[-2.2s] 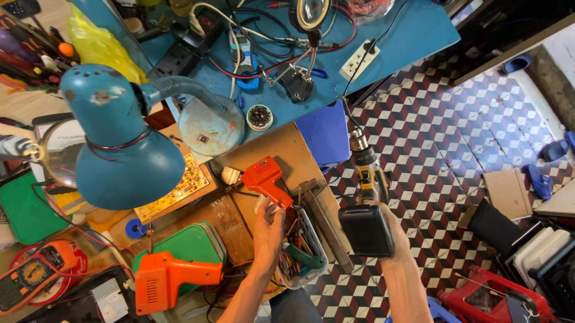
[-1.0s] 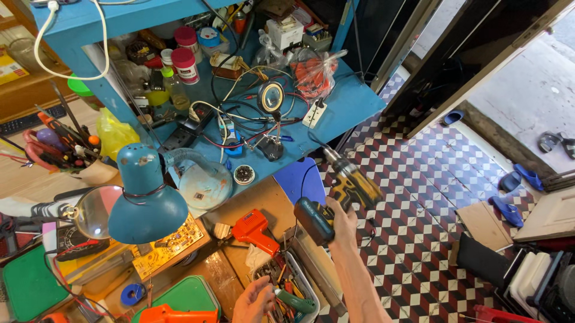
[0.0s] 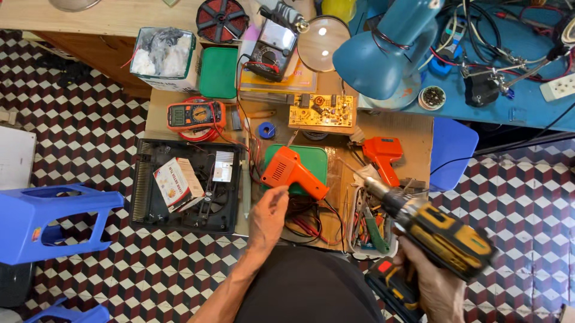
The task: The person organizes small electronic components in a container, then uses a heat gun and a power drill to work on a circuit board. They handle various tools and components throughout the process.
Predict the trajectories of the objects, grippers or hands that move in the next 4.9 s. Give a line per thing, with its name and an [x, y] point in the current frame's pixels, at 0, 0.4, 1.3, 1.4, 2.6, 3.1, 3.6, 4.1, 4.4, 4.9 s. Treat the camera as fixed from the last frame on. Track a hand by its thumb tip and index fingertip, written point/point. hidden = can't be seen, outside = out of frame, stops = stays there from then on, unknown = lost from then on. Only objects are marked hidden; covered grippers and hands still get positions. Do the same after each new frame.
yellow and black cordless drill: [431, 242] [374, 200] [324, 155] [324, 154] [334, 159] [337, 162] [346, 171] [318, 171] [300, 166] [277, 165]
orange soldering gun with vent slots: [292, 172] [299, 174] [304, 180] [305, 179] [304, 178] [304, 178] [304, 179] [306, 174] [303, 173] [303, 182]
left hand: [287, 199]/[286, 189] [294, 192]/[269, 157] [294, 193]/[275, 160] [294, 192]/[275, 159] [297, 190]/[282, 155] [296, 191]/[282, 156] [295, 193]/[283, 156] [294, 191]/[280, 162] stops
right hand: [406, 241]/[409, 234] [348, 206]/[354, 203] [314, 170]/[328, 158] [311, 169]/[327, 160] [319, 174]/[337, 161] [324, 179]/[342, 174] [325, 188]/[327, 163] [302, 192]/[305, 170] [292, 184]/[304, 176] [275, 178]/[284, 160]

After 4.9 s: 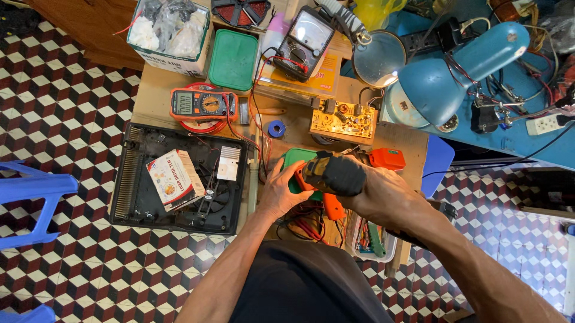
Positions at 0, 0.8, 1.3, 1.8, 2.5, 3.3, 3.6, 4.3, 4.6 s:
yellow and black cordless drill: [336, 176] [334, 168] [341, 167] [346, 166] [346, 169] [412, 221] [430, 236] [422, 231] [412, 225]
orange soldering gun with vent slots: [313, 182] [318, 184] [320, 183] [320, 181] [321, 180] [336, 178] [334, 174] [322, 171] [322, 171]
left hand: [311, 195]/[302, 162] [312, 194]/[299, 161] [316, 191]/[304, 159] [316, 190]/[300, 158] [318, 189]/[296, 158] [328, 194]/[322, 151] [326, 187]/[323, 149] [322, 187]/[303, 150] [321, 187]/[304, 150]
right hand: [338, 191]/[340, 170] [333, 194]/[336, 168] [334, 190]/[338, 172] [332, 190]/[340, 171] [330, 193]/[337, 176] [377, 232]/[385, 218] [397, 249]/[404, 237] [393, 247]/[399, 238] [387, 241]/[393, 229]

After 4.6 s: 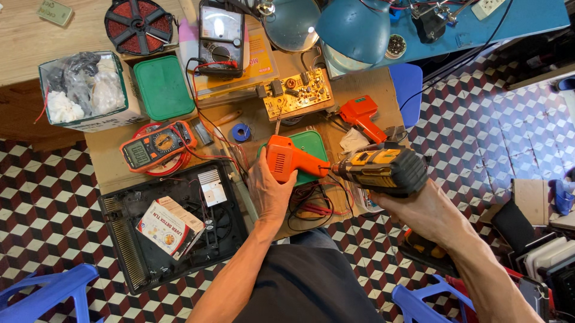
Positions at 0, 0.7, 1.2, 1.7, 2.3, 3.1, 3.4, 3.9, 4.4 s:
yellow and black cordless drill: [388, 172] [373, 165] [372, 162] [371, 161] [375, 163] [381, 163] [396, 168] [457, 191] [423, 178]
right hand: [370, 198]/[373, 184] [359, 189]/[362, 177] [361, 187]/[365, 175] [361, 188]/[365, 175] [363, 189]/[367, 171] [367, 191]/[367, 174] [379, 195]/[380, 179] [443, 185]/[435, 178] [417, 171]/[407, 167]

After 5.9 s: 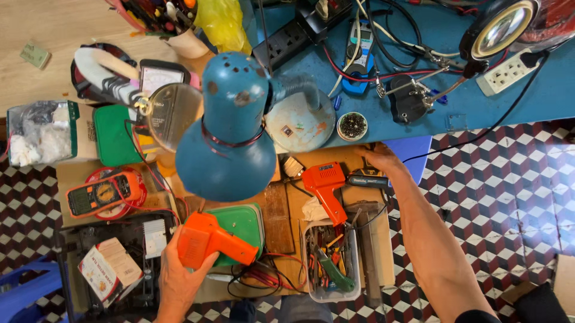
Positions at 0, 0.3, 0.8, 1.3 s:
orange soldering gun with vent slots: [209, 240] [206, 239] [200, 248] [199, 249]
left hand: [214, 255]/[177, 226] [210, 255]/[173, 227] [205, 260]/[175, 234] [203, 261]/[171, 237]
right hand: [360, 151]/[373, 147] [330, 180]/[340, 168] [223, 276]/[226, 246] [225, 271]/[228, 246]

